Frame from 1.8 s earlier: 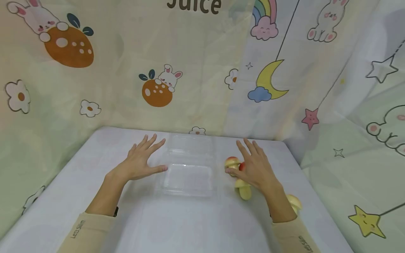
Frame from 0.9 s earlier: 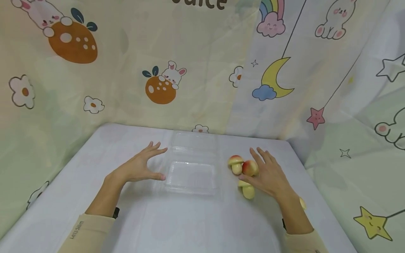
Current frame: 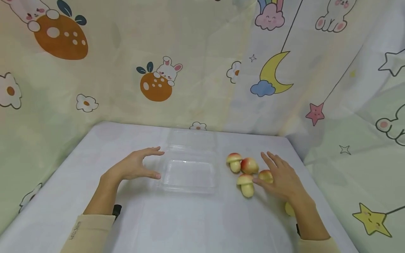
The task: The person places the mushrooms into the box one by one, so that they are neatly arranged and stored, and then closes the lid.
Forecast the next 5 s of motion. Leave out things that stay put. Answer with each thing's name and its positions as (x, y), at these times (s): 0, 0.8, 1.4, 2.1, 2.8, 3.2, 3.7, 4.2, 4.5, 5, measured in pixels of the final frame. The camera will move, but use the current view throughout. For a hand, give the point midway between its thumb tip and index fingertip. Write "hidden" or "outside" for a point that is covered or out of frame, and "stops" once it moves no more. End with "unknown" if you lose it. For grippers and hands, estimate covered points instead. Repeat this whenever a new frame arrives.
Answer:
red-capped toy mushroom: (266, 178) (266, 178) (266, 178) (266, 178) (266, 176) (264, 171) (258, 163) (248, 158) (240, 155) (230, 152)
right hand: (260, 167) (277, 172) (273, 172) (269, 173) (267, 175) (267, 169) (261, 161) (251, 155) (243, 153) (232, 151)

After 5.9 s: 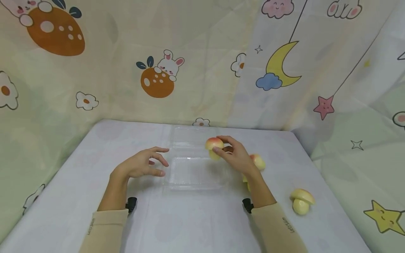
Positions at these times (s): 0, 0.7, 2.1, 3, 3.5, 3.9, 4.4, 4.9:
red-capped toy mushroom: (215, 148) (197, 149) (181, 160) stops
right hand: (216, 144) (197, 147) (179, 158) (180, 157) (185, 154) (192, 154) (205, 156) (218, 156)

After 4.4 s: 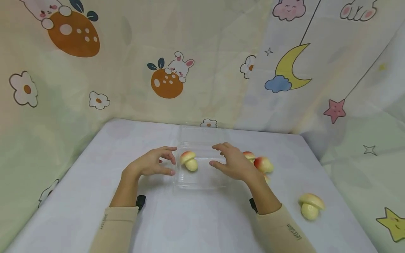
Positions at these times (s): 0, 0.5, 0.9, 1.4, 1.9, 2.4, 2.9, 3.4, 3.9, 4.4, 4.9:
red-capped toy mushroom: (263, 165) (263, 165) (263, 165) (263, 165) (263, 165) (263, 165) (263, 165) (264, 165) (268, 162) (270, 156) (267, 155)
right hand: (213, 156) (225, 157) (234, 157) (250, 156) (259, 155) (260, 157) (263, 161) (264, 164) (268, 160) (271, 154) (269, 152)

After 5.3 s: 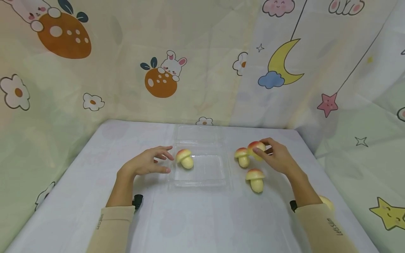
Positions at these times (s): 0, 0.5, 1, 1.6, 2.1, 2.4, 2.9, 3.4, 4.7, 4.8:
red-capped toy mushroom: (256, 150) (252, 150) (246, 149) (235, 148) (224, 146) (217, 146) (208, 148) (203, 151) (200, 156) (200, 156)
right hand: (259, 147) (254, 146) (249, 146) (236, 145) (224, 145) (217, 145) (208, 147) (203, 150) (199, 155) (199, 155)

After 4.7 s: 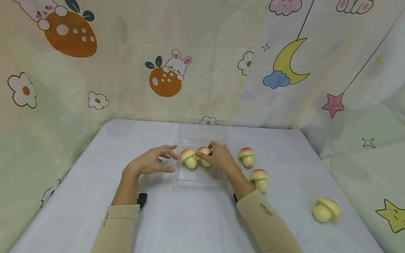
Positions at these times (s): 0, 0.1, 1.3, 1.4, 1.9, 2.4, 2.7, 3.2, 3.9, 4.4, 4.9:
right hand: (203, 155) (203, 154) (210, 147) (209, 147) (213, 149) (225, 152) (232, 154) (244, 158) (252, 166) (260, 173) (259, 176)

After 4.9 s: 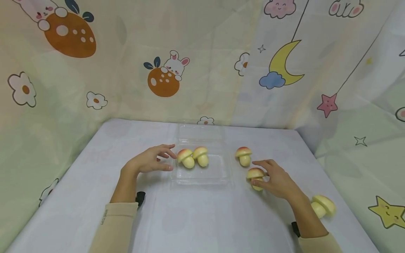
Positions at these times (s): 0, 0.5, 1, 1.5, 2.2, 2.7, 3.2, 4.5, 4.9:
red-capped toy mushroom: (256, 179) (256, 179) (256, 177) (254, 171) (252, 163) (246, 159) (239, 154) (215, 150) (211, 150)
right hand: (255, 174) (255, 174) (258, 175) (256, 169) (255, 161) (250, 157) (241, 153) (218, 148) (213, 149)

